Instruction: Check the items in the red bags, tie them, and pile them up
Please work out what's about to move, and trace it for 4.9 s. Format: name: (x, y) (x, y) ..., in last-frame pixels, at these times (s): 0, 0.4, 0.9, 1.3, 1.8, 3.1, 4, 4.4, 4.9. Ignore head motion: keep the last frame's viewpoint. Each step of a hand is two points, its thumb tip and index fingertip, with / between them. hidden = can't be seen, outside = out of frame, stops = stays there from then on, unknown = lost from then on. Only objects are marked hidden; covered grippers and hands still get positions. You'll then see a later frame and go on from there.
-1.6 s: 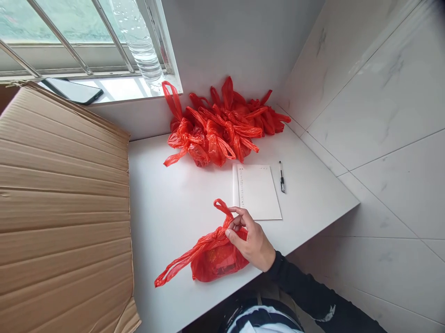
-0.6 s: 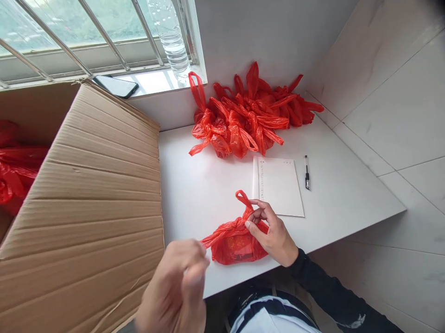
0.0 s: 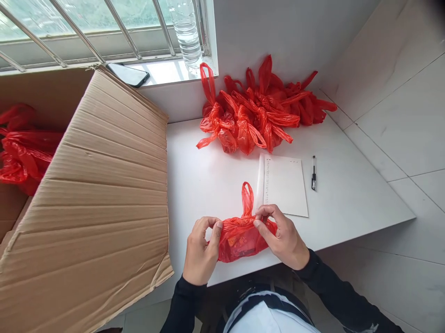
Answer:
red plastic bag with items: (242, 238) (240, 240) (240, 236) (239, 242) (241, 239) (235, 216) (239, 210) (246, 210) (253, 213)
left hand: (222, 224)/(223, 231) (219, 228)/(222, 239) (218, 226)/(222, 227) (231, 234)/(233, 229) (223, 231)/(222, 226) (213, 238)/(211, 223) (206, 226)/(210, 216) (228, 219)/(227, 227) (252, 229)/(255, 241)
right hand: (258, 222)/(256, 216) (252, 223)/(253, 226) (260, 216)/(259, 220) (246, 224)/(245, 223) (253, 219)/(253, 217) (268, 216)/(266, 212) (274, 209)/(272, 200) (275, 207)/(276, 193) (282, 210)/(285, 196)

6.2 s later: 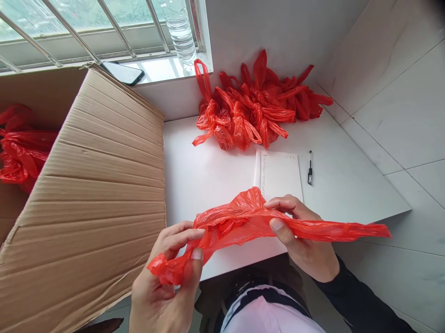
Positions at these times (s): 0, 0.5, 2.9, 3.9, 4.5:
red plastic bag with items: (240, 220) (238, 223) (175, 272) (230, 247) (238, 234)
left hand: (196, 249)/(205, 240) (189, 260)/(200, 244) (252, 273)/(254, 294) (213, 225)/(223, 208) (218, 246)/(219, 220)
right hand: (271, 220)/(269, 210) (275, 231)/(271, 212) unknown

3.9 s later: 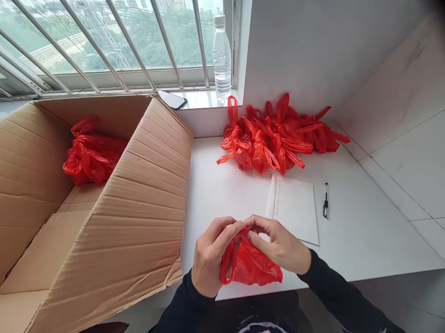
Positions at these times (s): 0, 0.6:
red plastic bag with items: (252, 263) (255, 253)
left hand: (236, 238)/(248, 224) (234, 262)/(238, 235)
right hand: (247, 232)/(238, 232) (279, 228)/(272, 229)

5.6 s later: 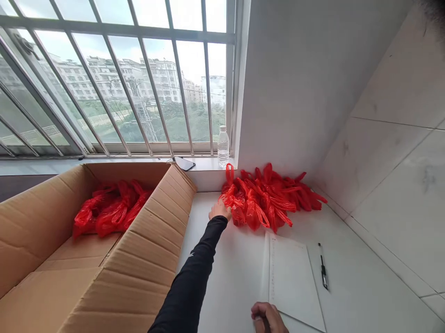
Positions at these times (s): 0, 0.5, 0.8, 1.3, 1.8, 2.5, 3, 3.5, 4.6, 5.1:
red plastic bag with items: (229, 196) (228, 199) (224, 205) (231, 300) (247, 328) (249, 324) (250, 324) (250, 323) (256, 298) (246, 317)
left hand: (230, 207)/(225, 204) (229, 205)/(225, 204) (220, 205)/(218, 205) outside/(256, 300) (241, 329)/(242, 330) (241, 326)/(244, 312) (242, 324)/(244, 317) (232, 312)/(230, 297) (221, 302)/(206, 297) (229, 297)/(223, 293)

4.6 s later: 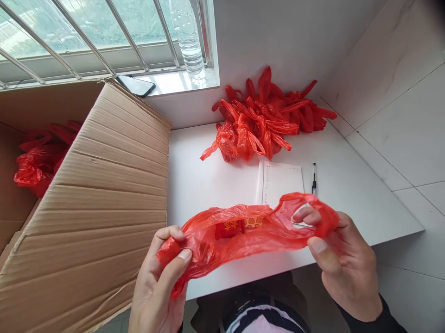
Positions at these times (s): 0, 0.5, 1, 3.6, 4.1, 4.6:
red plastic bag with items: (240, 233) (231, 243) (229, 236) (228, 240) (234, 236) (235, 236)
left hand: (195, 249)/(179, 243) (208, 237)/(204, 230) (211, 234)/(190, 220) (189, 232)/(195, 219) (202, 234)/(210, 227) (199, 232)/(206, 223)
right hand: (308, 235)/(308, 221) (243, 237)/(228, 240) unknown

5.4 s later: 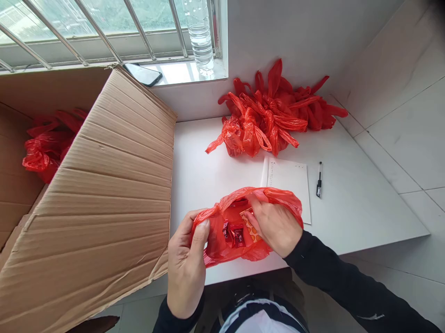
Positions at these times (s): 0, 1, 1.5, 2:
right hand: (251, 211)/(249, 202) (243, 222)/(240, 221) (244, 234)/(240, 234) (258, 228)/(250, 221)

